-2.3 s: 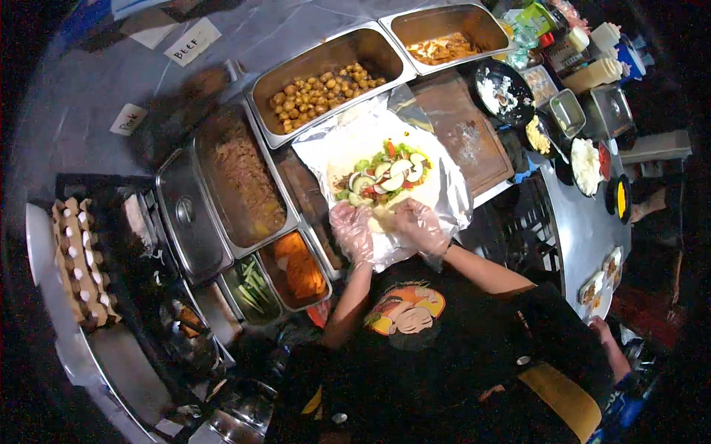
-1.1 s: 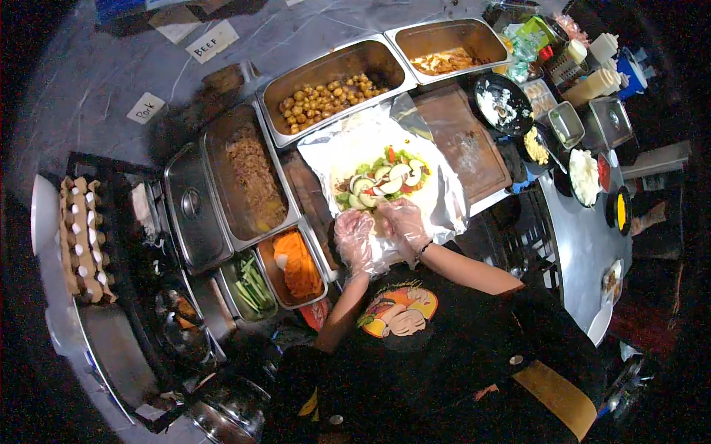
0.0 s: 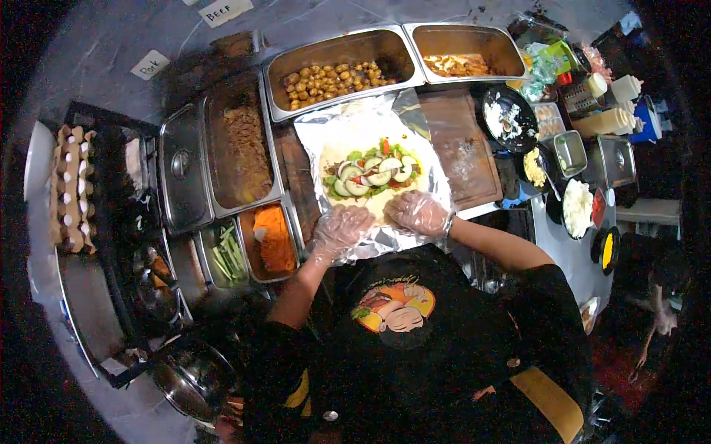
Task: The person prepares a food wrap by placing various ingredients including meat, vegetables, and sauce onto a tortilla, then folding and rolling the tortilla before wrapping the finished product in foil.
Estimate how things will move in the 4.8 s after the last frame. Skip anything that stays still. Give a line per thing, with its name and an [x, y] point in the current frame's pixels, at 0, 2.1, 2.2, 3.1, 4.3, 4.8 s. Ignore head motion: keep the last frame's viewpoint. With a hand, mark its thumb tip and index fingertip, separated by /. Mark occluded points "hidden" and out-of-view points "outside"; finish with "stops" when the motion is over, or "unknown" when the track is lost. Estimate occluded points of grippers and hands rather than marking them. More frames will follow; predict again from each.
left hand: [360, 224]/[369, 215] [390, 132]/[410, 110] [357, 142]/[399, 130] [550, 378]/[575, 344] [503, 262]/[497, 270] [530, 276]/[508, 287]
right hand: [400, 219]/[389, 207] [395, 223]/[397, 212] [395, 236]/[398, 226] [432, 290]/[417, 289] [503, 383]/[460, 405] [462, 401]/[434, 415]

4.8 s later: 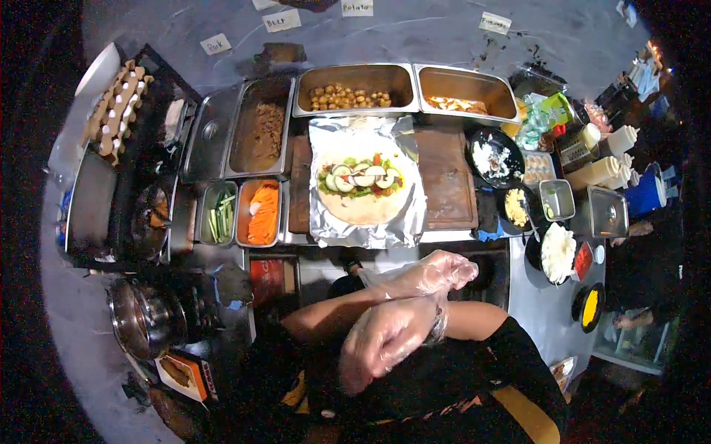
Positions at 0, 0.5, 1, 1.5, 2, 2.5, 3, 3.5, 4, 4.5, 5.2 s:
filled tortilla wrap: [361, 178] [361, 178] [361, 178] [360, 179] [358, 173] [358, 163] stops
left hand: [478, 269]/[457, 283] [365, 237]/[365, 225] [336, 231]/[345, 229] [347, 234]/[346, 227] [346, 215]/[347, 201] [353, 194]/[354, 187] [356, 182]/[361, 175] [356, 181]/[356, 173] [355, 182]/[355, 175] [355, 176]/[355, 171] [353, 160]/[346, 166]
right hand: [385, 374]/[351, 384] [381, 231]/[375, 234] [384, 215]/[385, 215] [388, 228]/[382, 210] [383, 213]/[377, 202] [375, 195]/[379, 194] [379, 185]/[376, 183] [375, 180]/[375, 177] [375, 181]/[376, 179] [377, 182]/[370, 175] [372, 161]/[369, 166]

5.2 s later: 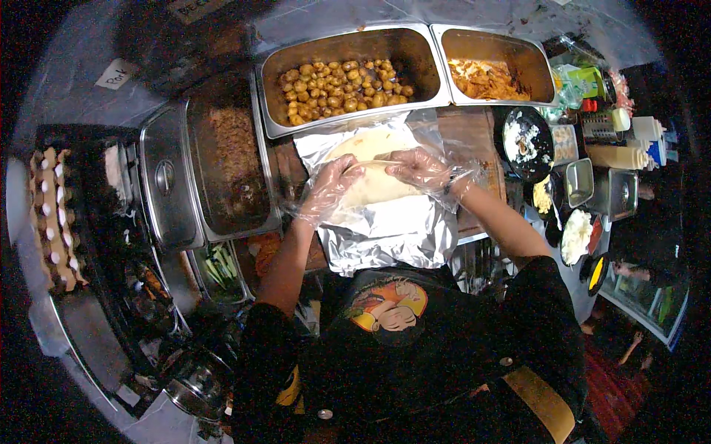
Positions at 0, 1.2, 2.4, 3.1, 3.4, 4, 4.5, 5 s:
left hand: [362, 168]/[354, 174] [365, 165]/[361, 165] [380, 190]/[380, 155] [375, 196]/[372, 159] [372, 192]/[370, 161] [369, 189]/[366, 155] [370, 186]/[366, 155] [373, 194]/[371, 153]
right hand: [387, 167]/[380, 165] [383, 160]/[380, 157] [382, 154]/[378, 152] [382, 197]/[382, 160] [383, 190]/[384, 159] [383, 185]/[381, 153] [379, 181]/[378, 146] [379, 185]/[380, 154]

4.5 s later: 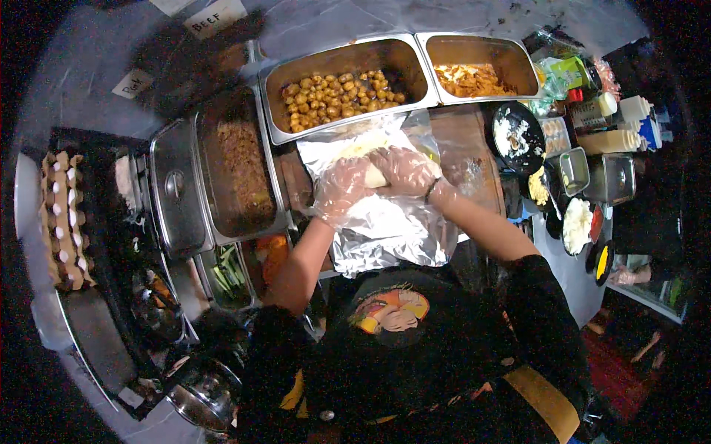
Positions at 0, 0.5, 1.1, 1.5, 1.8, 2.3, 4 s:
left hand: [369, 192]/[363, 162] [373, 199]/[368, 160] [366, 194]/[358, 160] [363, 197]/[357, 161] [366, 198]/[356, 166] [381, 189]/[371, 161] [390, 187]/[386, 153]
right hand: [377, 185]/[374, 153] [377, 190]/[377, 161] [381, 188]/[376, 157] [383, 193]/[379, 160] [383, 193]/[377, 162] [383, 187]/[378, 156] [427, 185]/[434, 172]

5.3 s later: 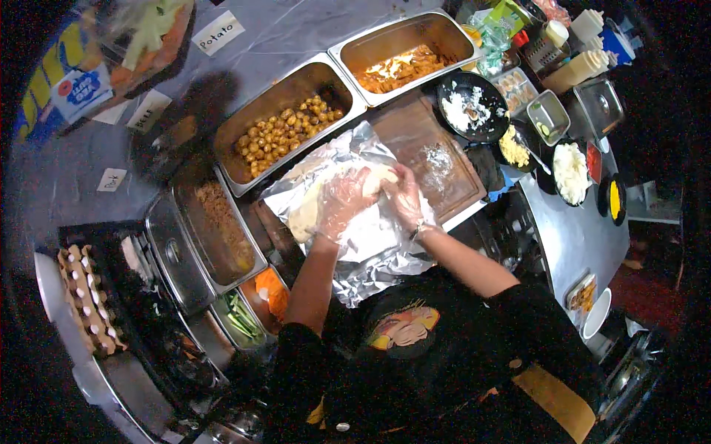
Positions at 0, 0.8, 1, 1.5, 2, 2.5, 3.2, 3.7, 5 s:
filled tortilla wrap: [344, 196] [340, 197] [341, 195] [343, 196] [340, 196] [337, 197] [331, 206] [334, 204] [342, 197]
left hand: [374, 193]/[366, 166] [365, 185]/[355, 156] [374, 195]/[350, 144] [343, 212]/[325, 183] [338, 218]/[318, 190] [333, 222]/[316, 194] [323, 233]/[298, 211] [337, 212]/[293, 211] [350, 213]/[331, 183]
right hand: [381, 178]/[390, 162] [357, 190]/[361, 158] [363, 206]/[358, 166] [361, 205]/[349, 170] [357, 205]/[348, 174] [356, 202]/[346, 174] [355, 207]/[337, 179] stops

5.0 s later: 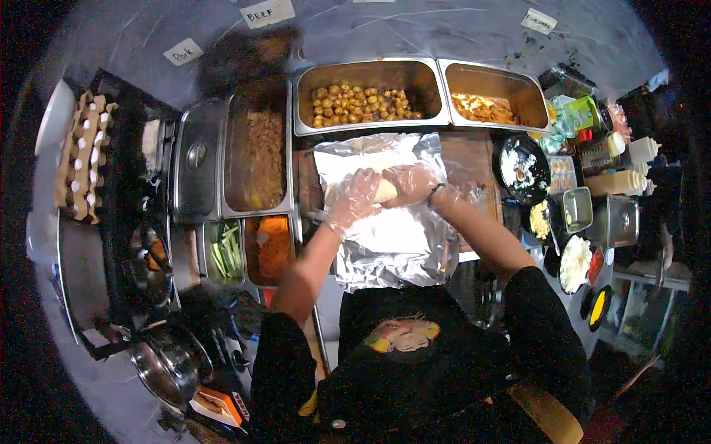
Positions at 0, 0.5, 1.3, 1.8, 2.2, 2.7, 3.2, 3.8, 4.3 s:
filled tortilla wrap: [380, 188] [380, 190] [383, 187] [377, 194] [376, 202] [370, 220] [384, 217] [381, 215] [375, 216]
left hand: [379, 205]/[378, 171] [375, 205]/[373, 174] [381, 203]/[380, 175] [384, 150]/[376, 134] [384, 144]/[381, 143] [385, 151]/[379, 136] [381, 227]/[379, 198] [365, 233]/[366, 197] [355, 231]/[347, 200]
right hand: [385, 201]/[386, 174] [387, 199]/[386, 177] [384, 199]/[390, 170] [387, 204]/[382, 176] [389, 215]/[384, 187] [391, 230]/[386, 201] [392, 232]/[390, 199] [395, 226]/[392, 198] [362, 232]/[357, 200]

